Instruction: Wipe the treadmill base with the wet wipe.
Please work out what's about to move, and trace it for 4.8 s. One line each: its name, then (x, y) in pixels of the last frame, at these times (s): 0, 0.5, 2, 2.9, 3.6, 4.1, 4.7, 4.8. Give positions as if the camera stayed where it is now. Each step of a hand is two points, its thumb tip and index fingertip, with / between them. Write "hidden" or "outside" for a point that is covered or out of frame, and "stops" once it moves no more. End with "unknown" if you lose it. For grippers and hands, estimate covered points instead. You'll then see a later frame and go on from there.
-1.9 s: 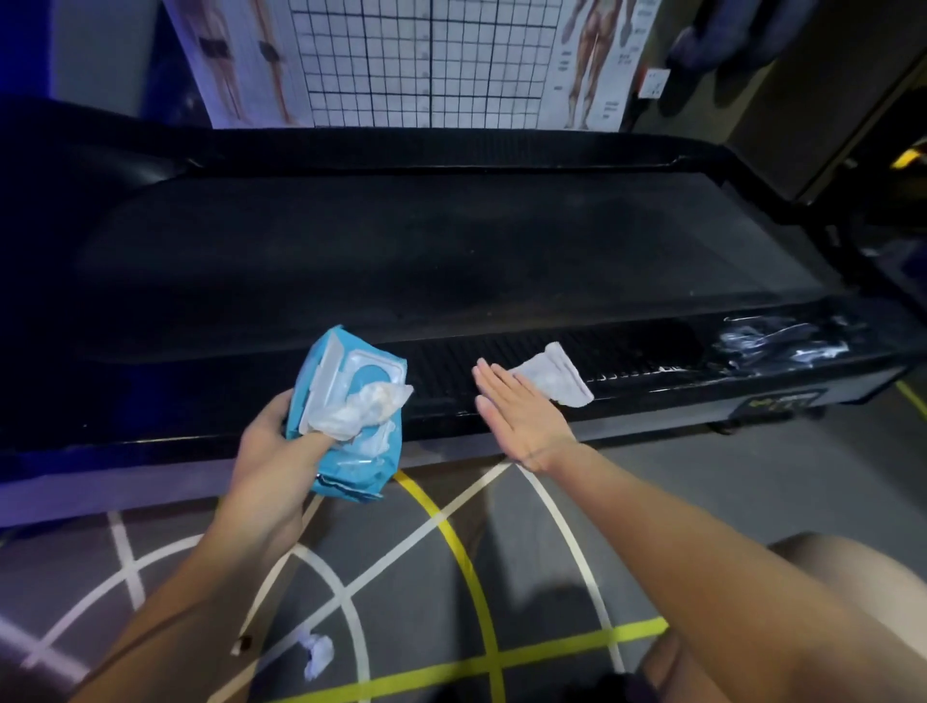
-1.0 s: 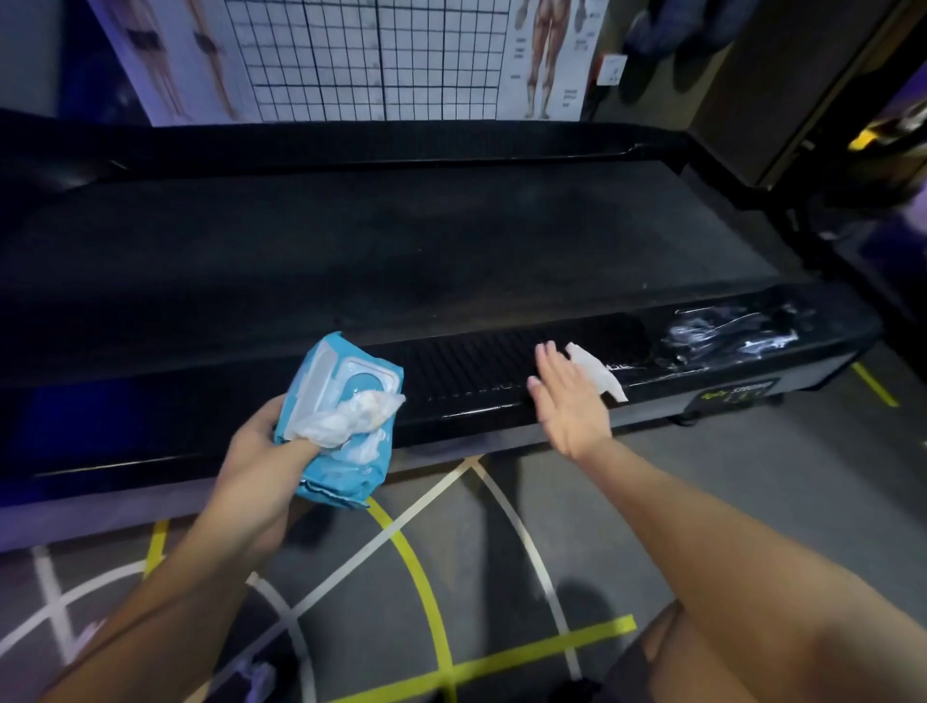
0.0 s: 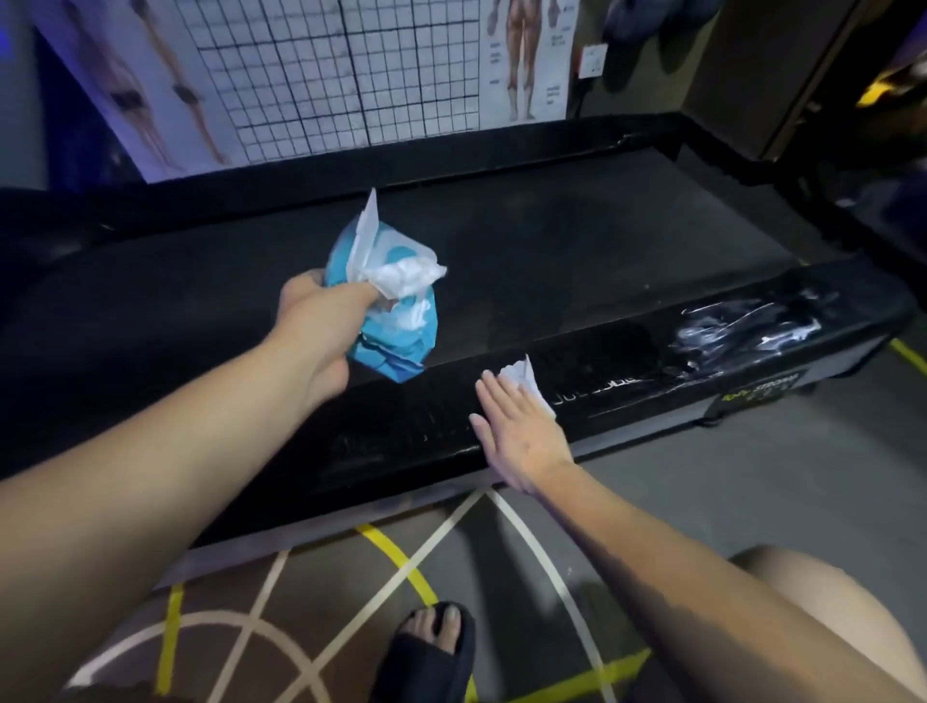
blue wet wipe pack: (382, 297) (377, 377) (428, 391) (441, 357) (434, 358) (373, 357) (344, 386) (337, 389)
white wet wipe: (524, 386) (516, 380) (576, 363) (527, 396) (545, 407) (502, 411) (493, 422) (499, 442)
left hand: (390, 295)/(372, 271) (379, 380)/(369, 347) (431, 390)/(413, 369) (424, 365)/(435, 345) (418, 373)/(419, 354) (370, 359)/(356, 347) (333, 388)/(323, 361) (327, 393)/(319, 364)
right hand: (478, 413)/(486, 385) (492, 421)/(503, 387) (600, 381)/(586, 366) (565, 399)/(543, 395) (569, 422)/(558, 419) (533, 421)/(513, 415) (511, 426)/(510, 432) (503, 435)/(524, 433)

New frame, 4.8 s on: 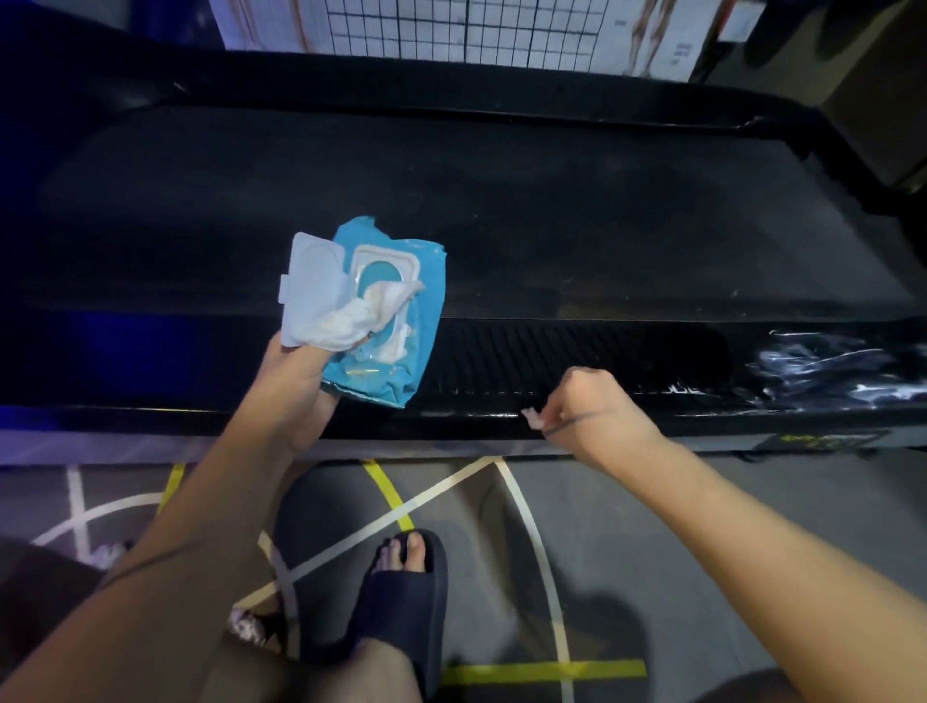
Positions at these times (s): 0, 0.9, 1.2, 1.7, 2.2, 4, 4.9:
blue wet wipe pack: (381, 313) (348, 321) (358, 323) (358, 332) (349, 333) (428, 309) (588, 325)
white wet wipe: (533, 417) (527, 365) (482, 352) (459, 358) (469, 389) (489, 403) (656, 373)
left hand: (370, 314)/(367, 281) (331, 319)/(323, 300) (344, 327)/(340, 299) (351, 338)/(347, 311) (342, 333)/(330, 309) (422, 306)/(407, 281) (584, 325)/(562, 299)
right hand: (539, 411)/(562, 414) (552, 356)/(541, 360) (511, 372)/(488, 363) (482, 366)/(469, 358) (490, 391)/(482, 392) (513, 420)/(494, 403) (674, 385)/(665, 363)

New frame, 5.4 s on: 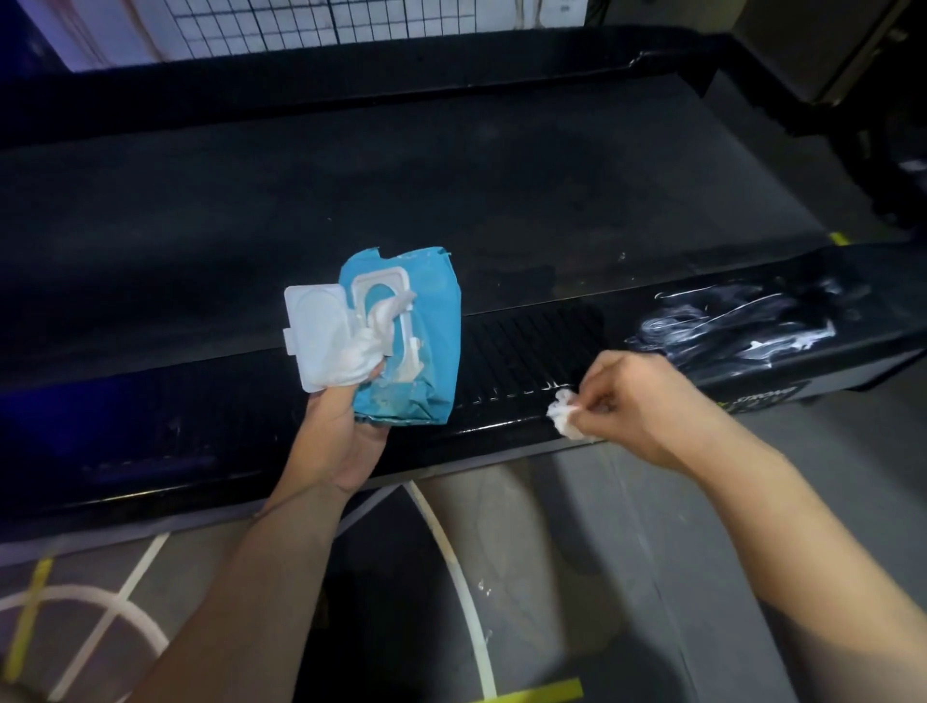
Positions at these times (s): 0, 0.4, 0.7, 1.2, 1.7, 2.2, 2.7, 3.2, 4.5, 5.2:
blue wet wipe pack: (401, 336) (395, 332) (406, 333) (422, 339) (420, 342) (419, 341) (416, 338) (419, 339) (390, 327) (387, 324)
white wet wipe: (566, 415) (521, 371) (539, 388) (555, 366) (550, 381) (591, 354) (557, 369) (616, 362) (488, 386) (489, 382)
left hand: (382, 338)/(381, 318) (375, 336)/(381, 318) (384, 342)/(391, 317) (402, 348)/(402, 318) (401, 352)/(399, 322) (400, 350)/(402, 318) (396, 343)/(397, 313) (400, 346)/(403, 311) (366, 341)/(376, 319) (361, 342)/(377, 319)
right hand: (569, 415)/(573, 414) (535, 376)/(525, 361) (550, 390)/(544, 378) (567, 372)/(565, 369) (557, 389)/(555, 380) (595, 366)/(589, 338) (563, 369)/(556, 364) (616, 370)/(621, 367) (506, 380)/(489, 379) (498, 387)/(495, 386)

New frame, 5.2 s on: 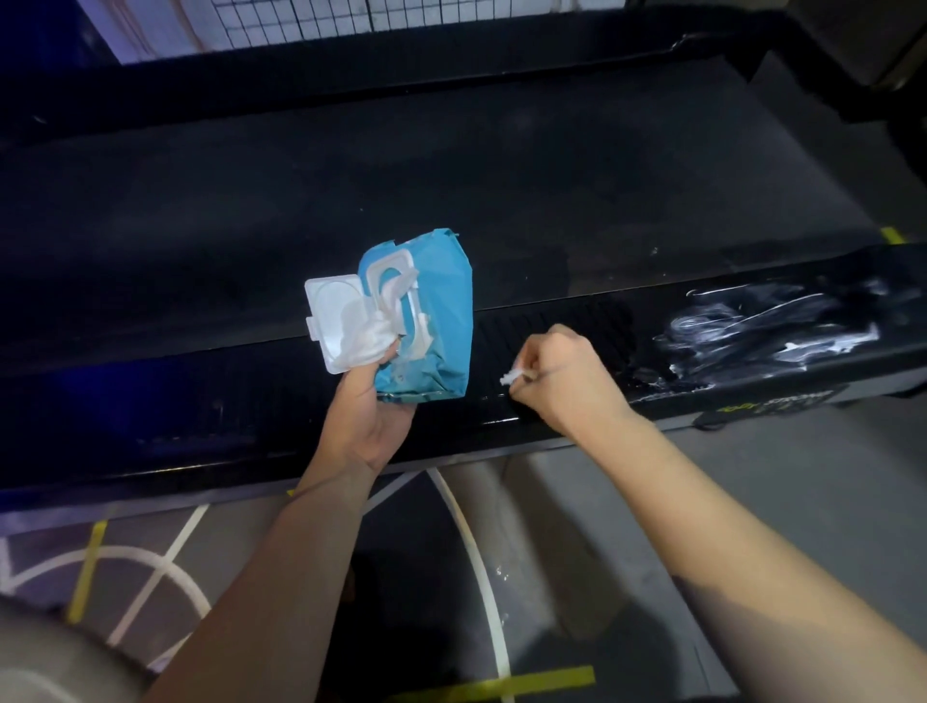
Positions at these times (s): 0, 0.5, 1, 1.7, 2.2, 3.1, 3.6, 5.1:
blue wet wipe pack: (417, 316) (420, 320) (429, 321) (521, 285) (548, 258) (598, 288) (656, 268) (645, 265)
white wet wipe: (514, 375) (508, 384) (613, 334) (679, 347) (724, 384) (711, 380) (695, 376) (822, 344)
left hand: (392, 333)/(407, 311) (396, 332)/(407, 312) (401, 328)/(410, 308) (511, 295)/(504, 281) (549, 247)/(533, 229) (604, 287)/(594, 267) (658, 259)/(657, 238) (666, 251)/(658, 238)
right hand: (524, 381)/(520, 379) (523, 391)/(511, 389) (602, 335)/(610, 331) (686, 358)/(678, 348) (734, 406)/(725, 396) (720, 403)/(704, 411) (708, 372)/(697, 377) (826, 364)/(825, 365)

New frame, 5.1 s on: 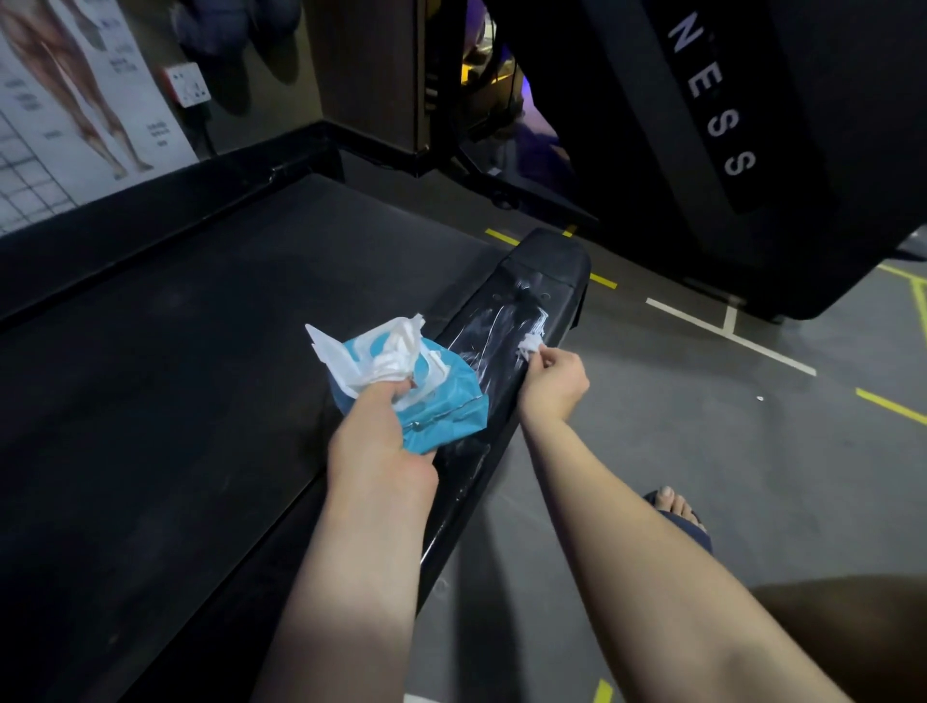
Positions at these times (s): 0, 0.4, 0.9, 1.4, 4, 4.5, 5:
blue wet wipe pack: (410, 388) (413, 391) (414, 384) (434, 384) hidden hidden (416, 414)
white wet wipe: (532, 341) (532, 387) (537, 331) (582, 288) (565, 287) (544, 328) (540, 302)
left hand: (417, 370)/(402, 362) (421, 374)/(405, 369) (422, 367)/(408, 355) (437, 368)/(425, 354) unknown
right hand: (543, 352)/(542, 351) (542, 393)/(541, 392) (551, 344)/(547, 333) (593, 293)/(588, 296) (576, 289)/(568, 281) (550, 329)/(541, 321) (547, 294)/(537, 287)

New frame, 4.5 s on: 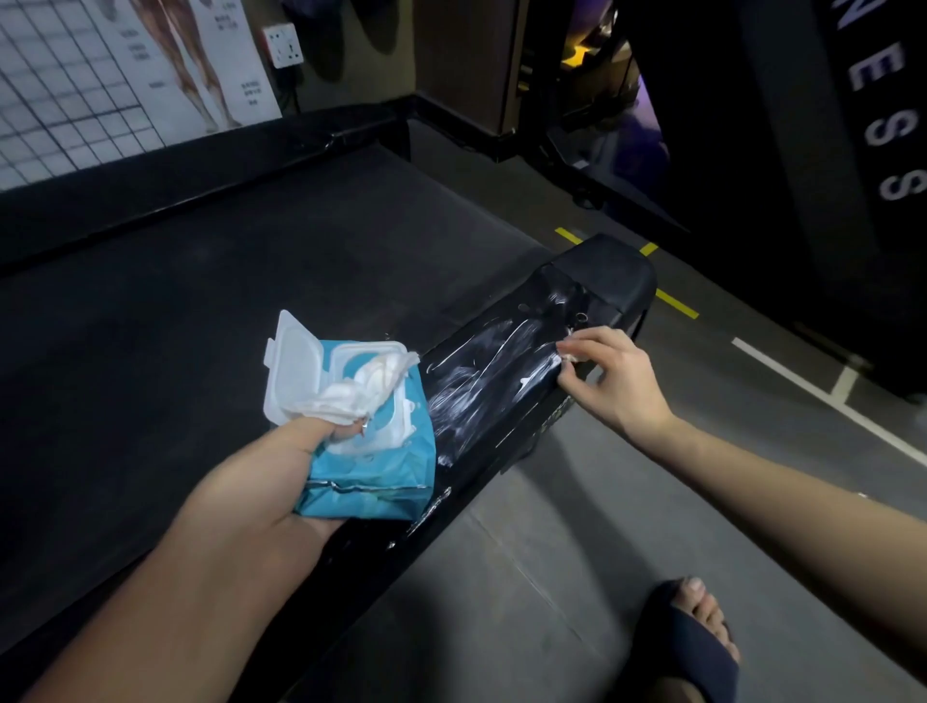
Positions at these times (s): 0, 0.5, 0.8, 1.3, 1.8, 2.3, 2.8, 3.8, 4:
blue wet wipe pack: hidden (372, 431) (385, 431) (370, 437) (383, 445) (384, 448) (379, 448) (363, 433) (364, 435)
white wet wipe: (565, 357) (568, 324) (545, 361) (559, 292) (568, 319) (546, 286) (560, 319) (511, 392) (530, 352)
right hand: (573, 360)/(564, 348) (577, 316)/(568, 305) (557, 359)/(548, 349) (578, 280)/(564, 266) (565, 330)/(561, 325) (555, 288)/(556, 298) (571, 312)/(565, 319) (516, 391)/(504, 393) (545, 349)/(535, 351)

